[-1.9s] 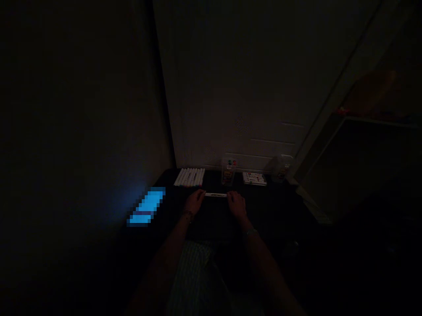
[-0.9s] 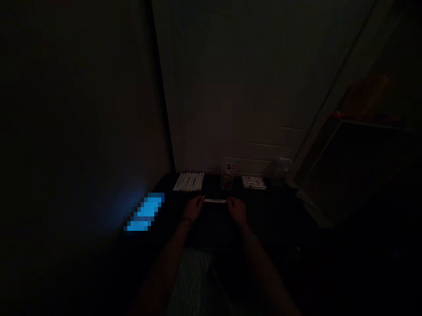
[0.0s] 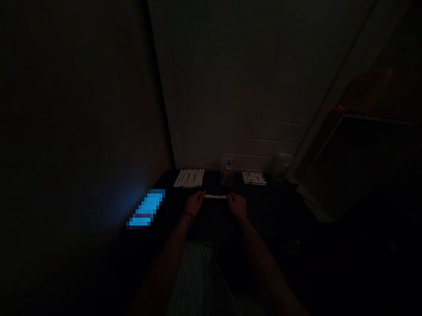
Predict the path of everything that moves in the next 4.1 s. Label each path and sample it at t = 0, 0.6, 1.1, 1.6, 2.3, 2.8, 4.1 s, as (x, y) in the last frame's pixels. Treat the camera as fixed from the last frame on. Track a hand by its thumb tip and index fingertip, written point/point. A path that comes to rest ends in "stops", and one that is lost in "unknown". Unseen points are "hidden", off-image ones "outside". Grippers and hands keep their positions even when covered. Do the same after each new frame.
left hand: (206, 194)/(206, 197) (206, 194)/(206, 197) (206, 194)/(206, 197) (206, 194)/(208, 195) (207, 195)/(208, 195) (208, 195)/(208, 197) (234, 206)/(236, 201)

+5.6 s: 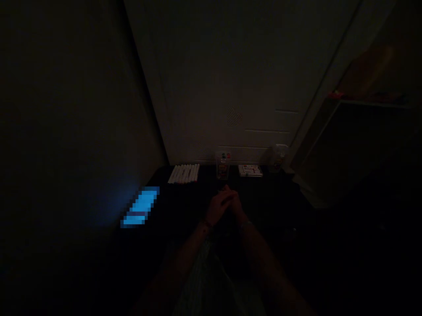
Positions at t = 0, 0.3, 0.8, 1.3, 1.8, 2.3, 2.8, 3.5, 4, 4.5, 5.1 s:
left hand: (232, 200)/(236, 193) (230, 201)/(233, 196) (228, 199)/(230, 195) (205, 189)/(206, 188) (209, 193)/(211, 188) (208, 192)/(210, 189) (208, 192)/(208, 190) (214, 200)/(215, 193) (212, 201)/(214, 194) unknown

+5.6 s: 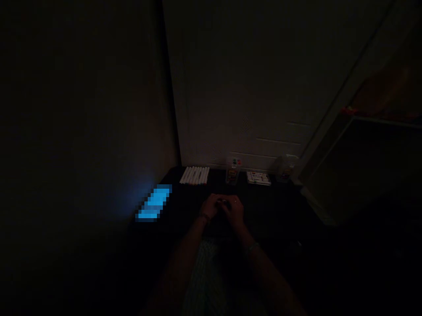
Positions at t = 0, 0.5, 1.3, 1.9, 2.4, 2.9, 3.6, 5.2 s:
left hand: (221, 203)/(225, 198) (221, 203)/(225, 198) (222, 198)/(223, 196) (223, 198)/(223, 198) (219, 195)/(219, 206) (220, 196)/(220, 207) (220, 195)/(219, 207) (225, 200)/(224, 202)
right hand: (223, 203)/(222, 199) (222, 203)/(223, 200) (239, 193)/(236, 190) (243, 193)/(240, 190) (242, 193)/(237, 194) stops

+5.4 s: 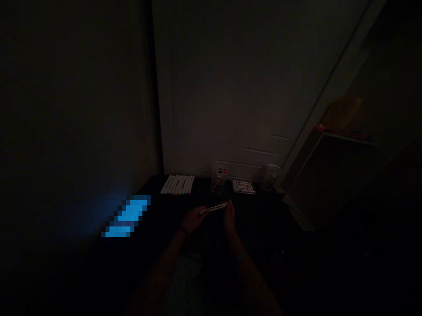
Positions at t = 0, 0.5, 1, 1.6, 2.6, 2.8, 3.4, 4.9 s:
left hand: (208, 211)/(208, 213) (205, 206)/(206, 211) (202, 206)/(203, 207) (202, 208)/(204, 207) (198, 203)/(200, 208) (199, 205)/(201, 207) stops
right hand: (231, 203)/(224, 204) (228, 203)/(223, 203) (223, 202)/(221, 207) (224, 204)/(223, 213) (228, 201)/(226, 211) (228, 202)/(226, 211) (229, 201)/(226, 210) (231, 201)/(227, 208)

